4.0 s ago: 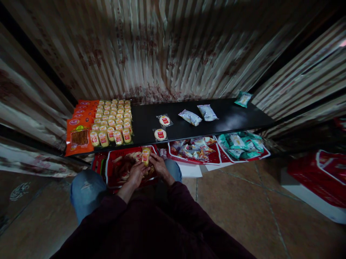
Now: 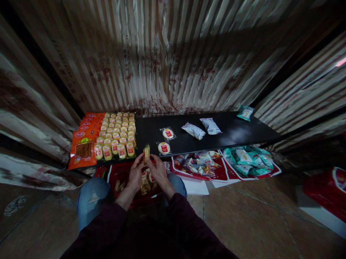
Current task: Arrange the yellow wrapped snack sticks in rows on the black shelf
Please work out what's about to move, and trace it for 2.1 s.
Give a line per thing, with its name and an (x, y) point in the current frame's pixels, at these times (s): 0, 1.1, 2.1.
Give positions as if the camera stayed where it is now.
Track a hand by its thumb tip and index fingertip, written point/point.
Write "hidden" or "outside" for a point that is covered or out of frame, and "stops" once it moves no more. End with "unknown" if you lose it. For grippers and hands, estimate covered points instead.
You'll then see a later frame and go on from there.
yellow wrapped snack stick: (146, 153) (145, 141) (144, 133)
left hand: (145, 162)/(144, 154) (145, 148)/(143, 143) (145, 138)/(144, 134)
right hand: (148, 158)/(147, 155) (147, 148)/(146, 144) (147, 139)/(147, 134)

